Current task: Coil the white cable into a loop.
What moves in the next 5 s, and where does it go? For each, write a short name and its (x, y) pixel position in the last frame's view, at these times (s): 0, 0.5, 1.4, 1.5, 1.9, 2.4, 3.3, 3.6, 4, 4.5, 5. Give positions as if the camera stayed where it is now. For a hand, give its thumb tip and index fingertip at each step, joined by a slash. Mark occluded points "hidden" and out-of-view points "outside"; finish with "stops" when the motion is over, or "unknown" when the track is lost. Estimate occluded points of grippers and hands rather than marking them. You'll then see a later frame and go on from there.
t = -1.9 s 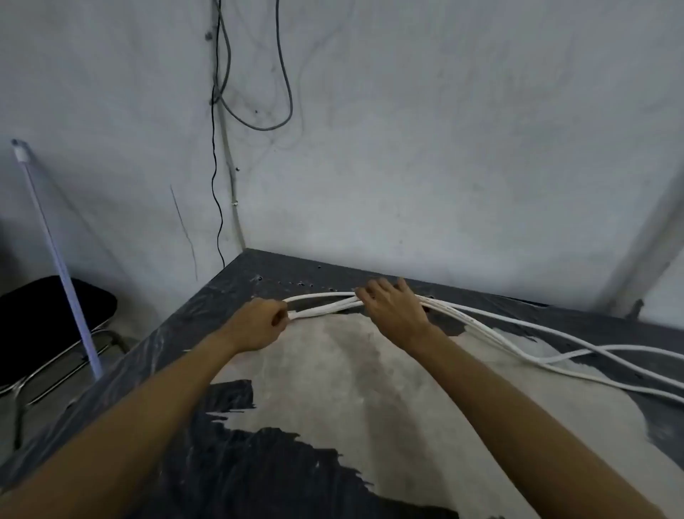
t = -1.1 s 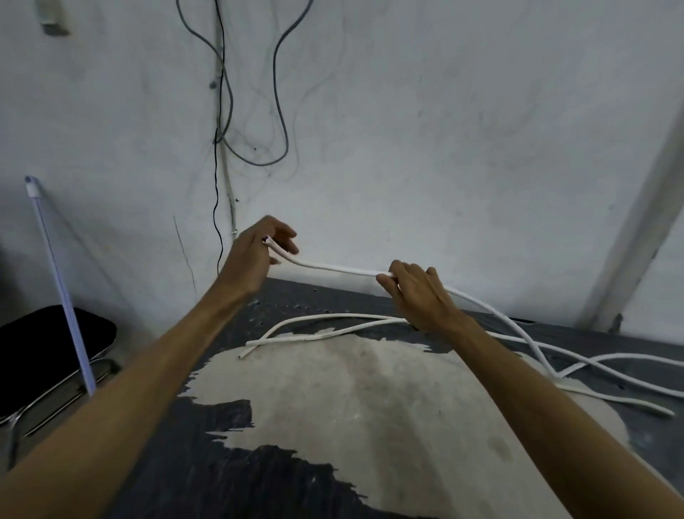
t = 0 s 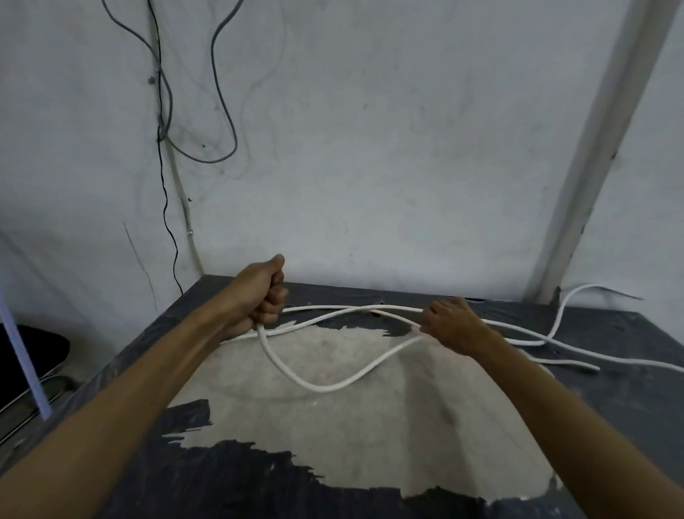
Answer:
white cable: (427, 333) (420, 299) (373, 294) (369, 296) (364, 285) (357, 319) (339, 279) (334, 274) (320, 281) (312, 271) (272, 274)
left hand: (280, 254)/(273, 277) (296, 268)/(287, 290) (310, 246)/(314, 265) (306, 244)/(314, 262) (297, 239)/(328, 251) (298, 245)/(300, 251) (272, 220)/(281, 243) (315, 242)/(318, 268) (300, 242)/(308, 269) (274, 239)/(298, 252) (236, 216)/(243, 231)
right hand: (421, 323)/(424, 314) (413, 299)/(422, 300) (345, 268)/(344, 266) (340, 273)/(339, 271) (347, 271)/(348, 268) (345, 321)/(331, 300) (421, 252)/(413, 272) (355, 216)/(342, 231) (327, 243)/(328, 260) (303, 279)/(315, 288) (366, 307)/(377, 325)

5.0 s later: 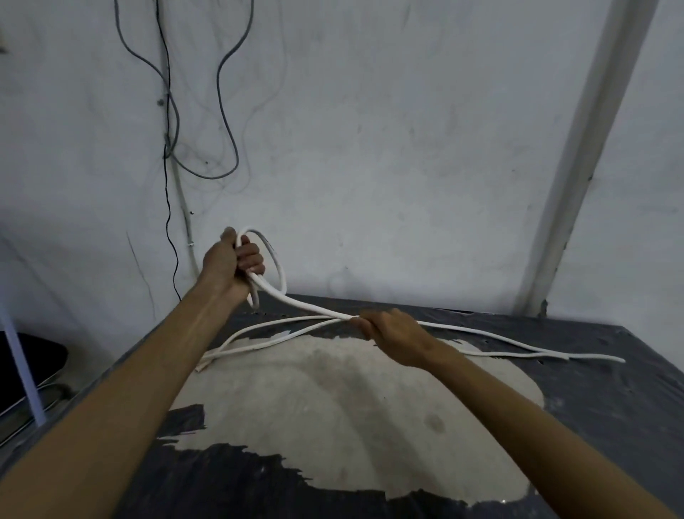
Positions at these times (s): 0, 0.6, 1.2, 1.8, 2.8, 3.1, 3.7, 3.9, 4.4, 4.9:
white cable: (267, 284) (322, 316) (325, 316) (320, 331) (339, 315) (336, 320) (346, 328) (348, 327) (352, 327) (339, 344)
left hand: (235, 229)/(241, 242) (309, 277)/(312, 305) (318, 276)/(319, 304) (312, 294)/(331, 312) (300, 268)/(315, 304) (282, 270)/(316, 304) (306, 266)/(323, 301) (315, 265)/(325, 305) (323, 264)/(332, 301) (308, 260)/(332, 304)
right hand: (355, 315)/(366, 334) (371, 305)/(372, 299) (330, 273)/(332, 296) (316, 277)/(313, 313) (359, 258)/(360, 296) (358, 263)/(354, 298) (337, 283)/(346, 304) (340, 285)/(351, 303) (350, 288)/(355, 300) (338, 304)/(333, 279)

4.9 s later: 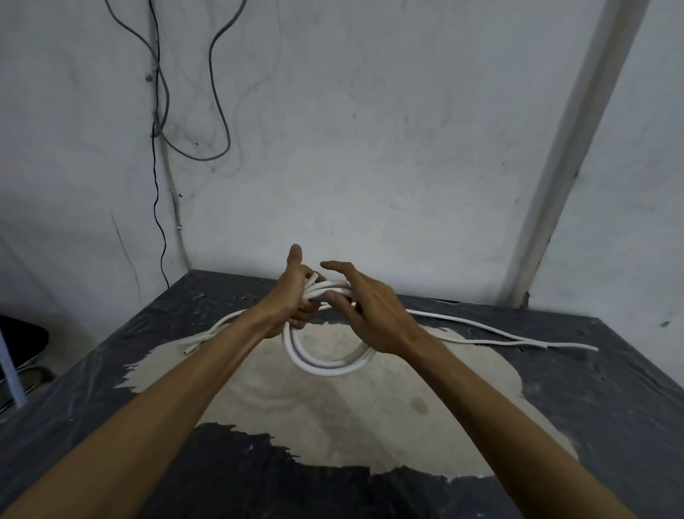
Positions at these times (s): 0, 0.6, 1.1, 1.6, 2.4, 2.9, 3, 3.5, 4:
white cable: (329, 326) (337, 330) (344, 341) (338, 327) (362, 305) (341, 297) (339, 297) (346, 303) (351, 318)
left hand: (301, 244)/(323, 288) (318, 263)/(331, 291) (327, 264)/(316, 276) (333, 236)/(341, 277) (345, 275)/(341, 296) (327, 249)/(317, 273) (329, 248)/(317, 272) (345, 254)/(324, 273) (334, 259)/(331, 299)
right hand: (329, 288)/(325, 263) (332, 293)/(331, 280) (335, 306)/(334, 284) (346, 296)/(348, 278) (381, 284)/(385, 300) (363, 280)/(359, 300) (362, 281)/(359, 287) (378, 264)/(367, 291) (376, 260)/(383, 305)

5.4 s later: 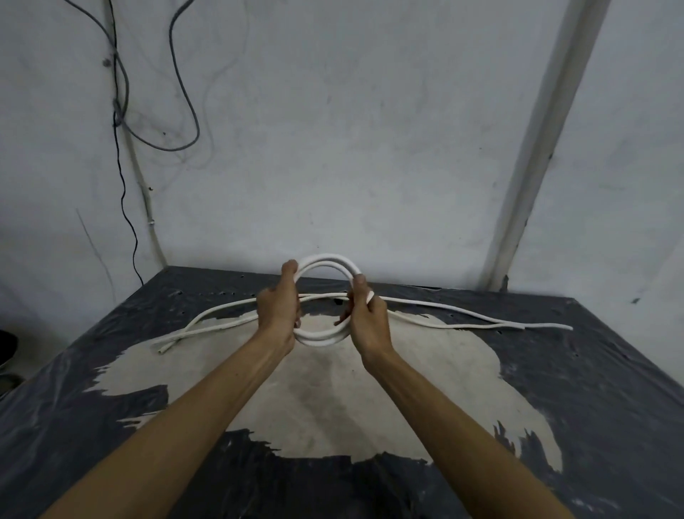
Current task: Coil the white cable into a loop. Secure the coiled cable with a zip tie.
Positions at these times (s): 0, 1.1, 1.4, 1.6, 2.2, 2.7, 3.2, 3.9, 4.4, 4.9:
white cable: (325, 300) (336, 309) (330, 308) (327, 308) (334, 316) (345, 326) (375, 334) (484, 357) (481, 363) (416, 327)
white zip tie: hidden hidden hidden hidden hidden hidden outside outside outside (540, 324)
left hand: (293, 262)/(296, 292) (326, 233)/(319, 283) (312, 224)/(308, 275) (316, 226)/(309, 271) (302, 259)/(316, 301) (328, 279)/(322, 304) (367, 284)/(361, 307) (466, 302)/(454, 326) (468, 311)/(462, 330) (400, 281)/(395, 305)
right hand: (363, 276)/(347, 303) (354, 259)/(356, 284) (351, 255)/(361, 288) (351, 257)/(365, 290) (355, 270)/(365, 307) (367, 281)/(364, 311) (415, 290)/(403, 302) outside outside (553, 336)/(556, 346)

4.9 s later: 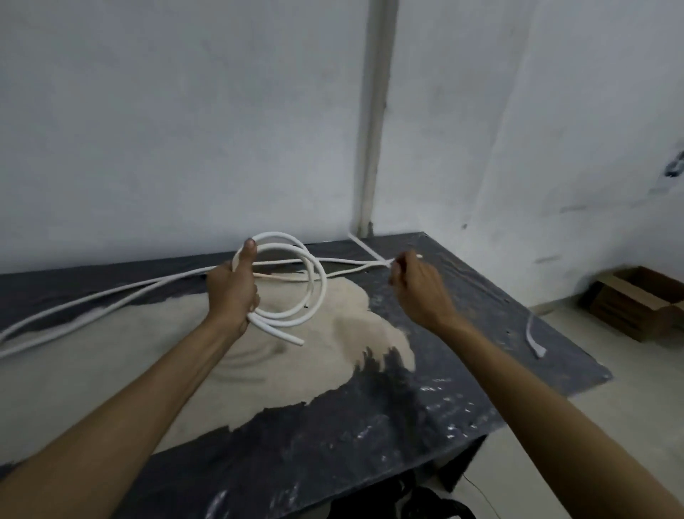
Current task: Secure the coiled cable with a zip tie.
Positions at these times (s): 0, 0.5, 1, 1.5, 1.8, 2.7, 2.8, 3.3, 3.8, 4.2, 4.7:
white cable: (278, 282) (141, 293) (138, 307) (160, 322) (177, 324) (182, 325) (180, 321) (141, 303) (150, 301) (146, 289) (154, 298)
white zip tie: (374, 254) (94, 273) (10, 260) (67, 253) (85, 255) (80, 266) (72, 266) (58, 274) (79, 193) (123, 236) (92, 275)
left hand: (252, 239)/(253, 265) (94, 247)/(110, 279) (102, 257)/(120, 260) (132, 266)/(148, 257) (153, 266)/(166, 261) (147, 276)/(157, 273) (143, 273)/(151, 271) (101, 253)/(113, 267) (108, 253)/(122, 271) (97, 241)/(116, 271) (118, 249)/(136, 259)
right hand: (396, 264)/(399, 272) (179, 271)/(183, 276) (132, 255)/(143, 270) (147, 252)/(156, 254) (164, 232)/(178, 244) (159, 260)/(167, 264) (162, 260)/(173, 257) (156, 272)/(169, 276) (198, 194)/(198, 196) (183, 217)/(169, 227) (157, 277)/(133, 285)

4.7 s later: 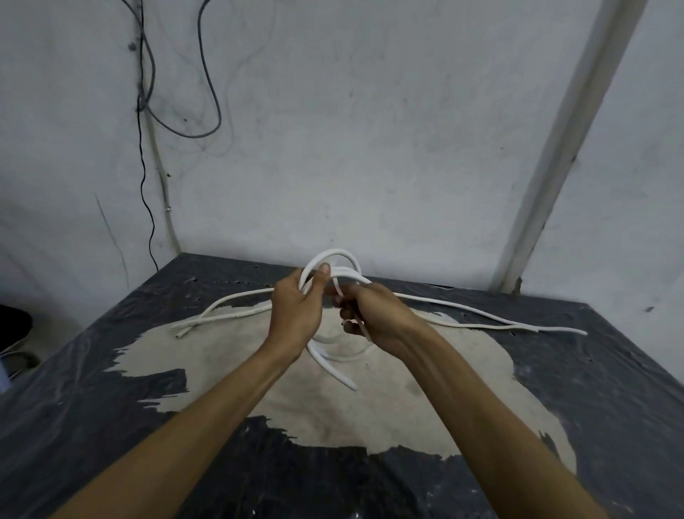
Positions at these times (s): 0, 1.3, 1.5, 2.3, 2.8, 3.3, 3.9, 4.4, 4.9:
white cable: (338, 310) (340, 319) (341, 318) (363, 332) (366, 333) (366, 332) (367, 337) (363, 342) (361, 352)
white zip tie: (340, 291) (326, 279) (328, 280) (360, 279) (362, 277) (363, 275) (371, 279) (366, 281) (370, 285)
left hand: (324, 264)/(332, 275) (325, 274)/(329, 279) (328, 274)/(324, 266) (350, 281)/(351, 272) (355, 278)/(355, 267) (359, 276)/(357, 267) (367, 282)/(366, 275) (364, 282)/(364, 276) (363, 284)/(364, 290)
right hand: (342, 293)/(324, 295) (341, 288)/(339, 298) (341, 290)/(340, 299) (371, 268)/(371, 264) (369, 270)/(366, 273) (369, 270)/(365, 274) (374, 268)/(369, 263) (371, 282)/(379, 282) (384, 264)/(390, 267)

